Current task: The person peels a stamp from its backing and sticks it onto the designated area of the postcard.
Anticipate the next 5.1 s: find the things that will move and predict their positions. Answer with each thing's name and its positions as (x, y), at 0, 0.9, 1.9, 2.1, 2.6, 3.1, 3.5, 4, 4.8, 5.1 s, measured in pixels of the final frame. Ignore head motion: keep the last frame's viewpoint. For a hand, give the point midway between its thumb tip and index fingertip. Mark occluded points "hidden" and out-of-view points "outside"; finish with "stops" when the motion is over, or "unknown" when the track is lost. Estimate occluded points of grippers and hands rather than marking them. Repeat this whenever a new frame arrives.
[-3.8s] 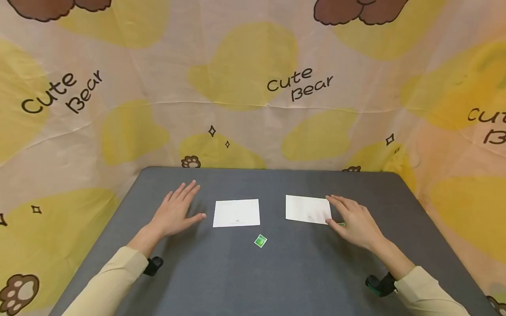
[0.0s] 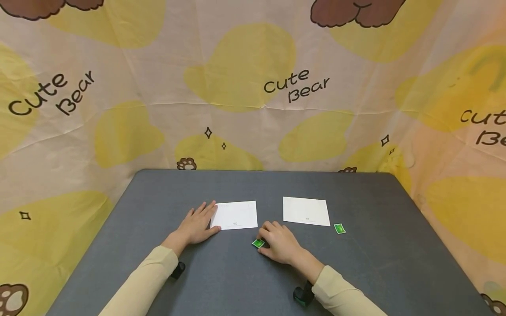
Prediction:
green postage stamp: (259, 243) (258, 238) (268, 229) (269, 227) (270, 224) (270, 222) (270, 222) (270, 223) (267, 223) (268, 227)
small white stamp backing paper: hidden (258, 238) (268, 229) (269, 227) (270, 224) (270, 222) (270, 222) (270, 223) (267, 223) (269, 227)
right hand: (255, 246) (257, 237) (269, 226) (269, 225) (270, 221) (271, 219) (271, 220) (272, 219) (269, 227) (268, 229)

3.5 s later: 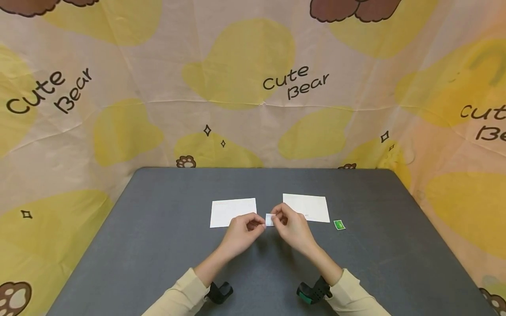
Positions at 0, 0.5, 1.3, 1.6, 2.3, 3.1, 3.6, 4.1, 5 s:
green postage stamp: (270, 219) (270, 220) (267, 220) (268, 224) (268, 225) (267, 226) (263, 229) (256, 229) (251, 225)
small white stamp backing paper: (270, 219) (270, 220) (267, 221) (269, 224) (269, 225) (270, 225) (271, 223) (272, 228) (271, 240)
left hand: (262, 227) (262, 227) (263, 226) (264, 226) (265, 228) (261, 231) (256, 233) (248, 234) (243, 230)
right hand: (271, 217) (272, 217) (269, 224) (268, 226) (268, 226) (272, 224) (274, 223) (275, 227) (272, 238)

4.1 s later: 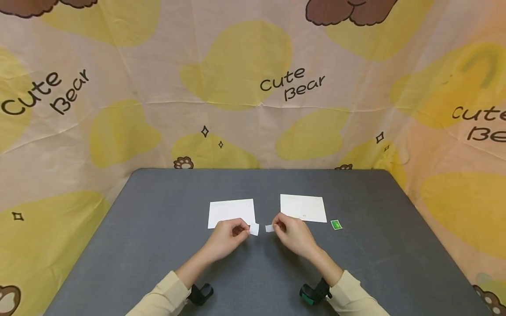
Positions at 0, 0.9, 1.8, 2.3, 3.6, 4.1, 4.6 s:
small white stamp backing paper: (270, 228) (269, 240) stops
left hand: (245, 234) (241, 230) (243, 230) (248, 232) (251, 224) (251, 230) (249, 226)
right hand: (272, 227) (270, 238) (265, 229) (261, 222) stops

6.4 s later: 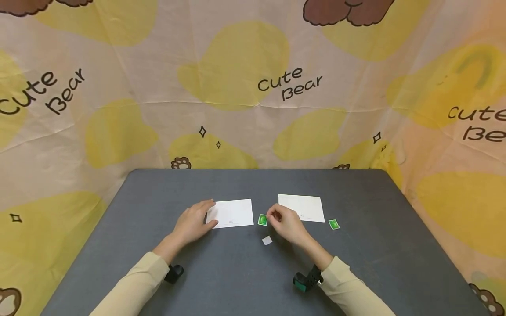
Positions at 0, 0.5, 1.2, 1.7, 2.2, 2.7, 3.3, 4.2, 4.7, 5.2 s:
green postage stamp: (263, 219) (262, 218) (261, 217) (260, 217) (257, 216) stops
white postcard: (230, 213) (230, 213) (230, 215) (232, 219) (233, 221) stops
right hand: (266, 218) (265, 216) (264, 216) (262, 215) (258, 213) (254, 211) stops

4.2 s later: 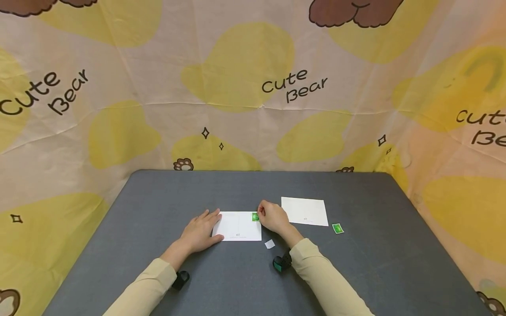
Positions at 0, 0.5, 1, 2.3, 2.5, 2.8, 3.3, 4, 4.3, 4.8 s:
right hand: (257, 214) (257, 214) (256, 212) (250, 227) (250, 227) (249, 227) (249, 229) (253, 228) stops

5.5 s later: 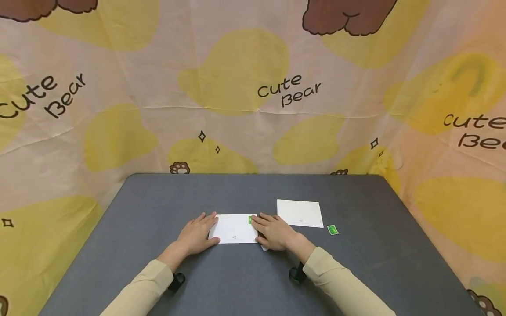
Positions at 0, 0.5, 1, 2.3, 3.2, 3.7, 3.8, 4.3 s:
right hand: (249, 231) (250, 229) (251, 229) (292, 220) (323, 220) (331, 227) stops

